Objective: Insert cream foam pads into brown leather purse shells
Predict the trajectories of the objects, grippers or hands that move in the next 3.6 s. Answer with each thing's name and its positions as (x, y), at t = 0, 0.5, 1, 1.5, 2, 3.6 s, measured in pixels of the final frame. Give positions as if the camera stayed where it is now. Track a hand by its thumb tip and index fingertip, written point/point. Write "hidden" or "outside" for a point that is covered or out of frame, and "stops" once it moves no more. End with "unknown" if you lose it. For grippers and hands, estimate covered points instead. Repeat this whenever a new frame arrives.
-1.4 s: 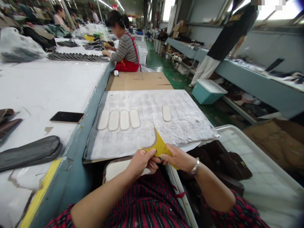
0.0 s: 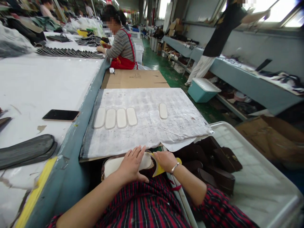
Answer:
yellow forked plastic tool: (160, 167) (157, 164) (163, 151) (129, 145) (121, 151) (107, 196)
brown purse shell with cream pad: (128, 167) (127, 166) (126, 169) (123, 166) (127, 166) (115, 177)
left hand: (145, 183)/(145, 148) (148, 175)/(146, 144) (123, 159)/(118, 140) (87, 164)/(108, 156) (97, 167)/(107, 163) (84, 169)/(105, 162)
right hand: (155, 152)/(158, 157) (151, 150)/(154, 156) (159, 142)/(162, 145) (103, 155)/(114, 152) (96, 163)/(105, 161) (97, 195)/(98, 200)

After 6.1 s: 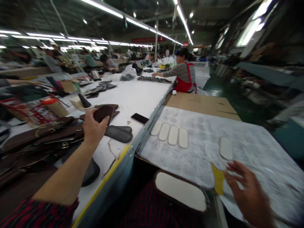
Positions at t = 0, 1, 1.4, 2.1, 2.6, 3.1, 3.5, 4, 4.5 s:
brown oval leather panel: (104, 114) (183, 189) (181, 189) stops
left hand: (109, 118)/(99, 112) (160, 176)/(154, 183) (159, 176)/(153, 182) (159, 177)/(153, 182) (159, 177)/(153, 183) (162, 176)/(154, 181) (161, 175)/(154, 182) (183, 204)/(183, 190) (186, 203)/(190, 194)
right hand: (228, 178)/(234, 165) (203, 194)/(200, 196) (201, 194)/(198, 194) (200, 195)/(197, 194) (200, 193)/(199, 197) (201, 193)/(204, 203) (202, 193)/(204, 202) (205, 195)/(212, 205) (209, 200)/(211, 211)

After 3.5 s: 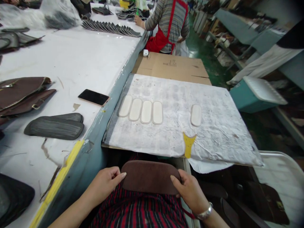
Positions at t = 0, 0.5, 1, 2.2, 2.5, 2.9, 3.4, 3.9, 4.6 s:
brown oval leather panel: (151, 177) (151, 176) (151, 177) (150, 179) (150, 178) (152, 176) (147, 177) (145, 183) (149, 185)
left hand: (126, 173)/(117, 184) (152, 194)/(153, 179) (157, 190)/(160, 180) (162, 199)/(175, 195) (158, 202)/(172, 197) (151, 189)/(158, 174) (122, 179)/(123, 164) (127, 188)/(128, 169) (129, 211)/(125, 165)
right hand: (171, 176)/(173, 182) (175, 177)/(180, 185) (178, 179)/(180, 187) (178, 185)/(182, 191) (176, 175)/(179, 166) (166, 171)/(168, 168) (158, 186)/(155, 163) (142, 217)/(143, 175) (129, 203)/(129, 175)

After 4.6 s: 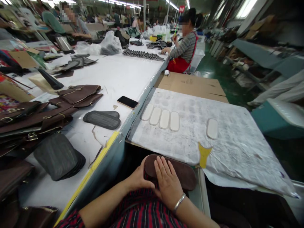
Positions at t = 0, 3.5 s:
brown leather purse shell with zipper: (80, 94) (92, 76)
left hand: (154, 188)/(150, 155) (52, 51)/(61, 54)
right hand: (152, 185)/(154, 161) (158, 101)/(177, 69)

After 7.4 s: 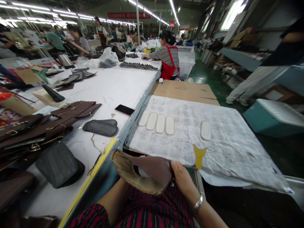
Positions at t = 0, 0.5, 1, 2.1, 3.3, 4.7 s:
brown leather purse shell with zipper: (145, 173) (155, 167) (159, 174) (163, 171) stops

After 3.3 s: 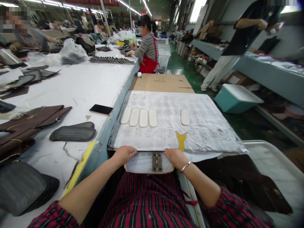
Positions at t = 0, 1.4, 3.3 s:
left hand: (138, 152)/(138, 153) (149, 171)/(148, 158) (125, 162)/(123, 166)
right hand: (164, 152)/(164, 154) (171, 156)/(174, 166) (172, 163)/(173, 171)

